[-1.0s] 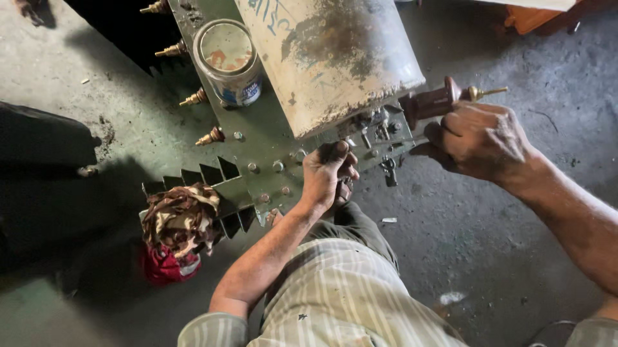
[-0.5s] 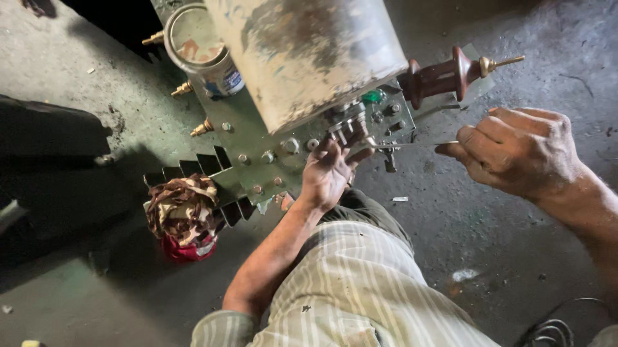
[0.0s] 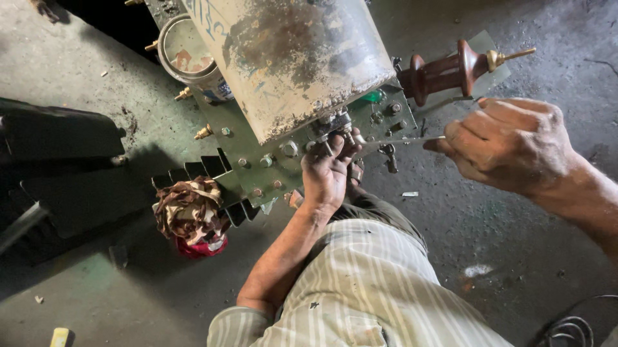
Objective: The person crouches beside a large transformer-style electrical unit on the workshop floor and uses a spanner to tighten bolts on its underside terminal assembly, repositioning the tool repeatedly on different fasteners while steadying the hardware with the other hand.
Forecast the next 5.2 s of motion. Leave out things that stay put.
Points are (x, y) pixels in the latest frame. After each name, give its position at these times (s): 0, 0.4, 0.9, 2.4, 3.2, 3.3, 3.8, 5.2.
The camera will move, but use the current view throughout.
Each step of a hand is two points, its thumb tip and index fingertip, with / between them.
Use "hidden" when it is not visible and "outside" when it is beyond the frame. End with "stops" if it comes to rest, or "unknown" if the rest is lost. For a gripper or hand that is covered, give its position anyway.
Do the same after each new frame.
silver ring spanner: (398, 142) (391, 138) (380, 132) (391, 155) (390, 132) (399, 127) (372, 128) (368, 147)
left hand: (336, 139)/(340, 128) (347, 151)/(348, 140) (344, 142)/(356, 139) (344, 158)/(361, 151) (346, 140)/(362, 130) (347, 138)/(361, 131) (336, 136)/(347, 143) (343, 143)/(357, 133)
right hand: (440, 143)/(458, 136) (433, 120)/(449, 128) (416, 109)/(429, 118) (452, 146)/(445, 142) (442, 113)/(458, 122) (441, 109)/(458, 109) (382, 115)/(383, 116) (399, 141)/(430, 155)

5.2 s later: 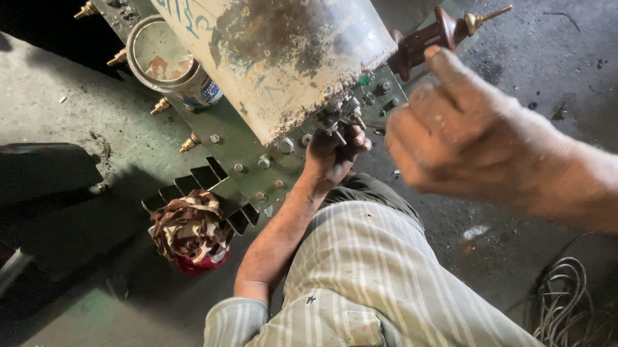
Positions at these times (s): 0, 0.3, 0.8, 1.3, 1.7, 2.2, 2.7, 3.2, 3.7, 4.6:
silver ring spanner: (375, 128) (343, 144) (397, 109) (384, 108) (388, 132) (369, 147) (380, 118) (371, 134) (363, 144) (343, 127)
left hand: (339, 129)/(351, 117) (330, 120)/(344, 118) (335, 122)/(350, 120) (312, 129)/(337, 125) (313, 143)/(327, 133) (305, 150)/(310, 142) (313, 157)/(300, 146) (312, 165)/(281, 168) (300, 191)/(273, 198) (296, 162)/(266, 170)
right hand: (405, 117)/(441, 126) (378, 150)/(413, 146) (428, 100)/(453, 90) (428, 88)/(434, 79) (418, 111)/(422, 100) (406, 133)/(409, 134) (412, 114)/(411, 114) (399, 126)/(394, 125) (393, 137)/(391, 138) (371, 128)/(376, 123)

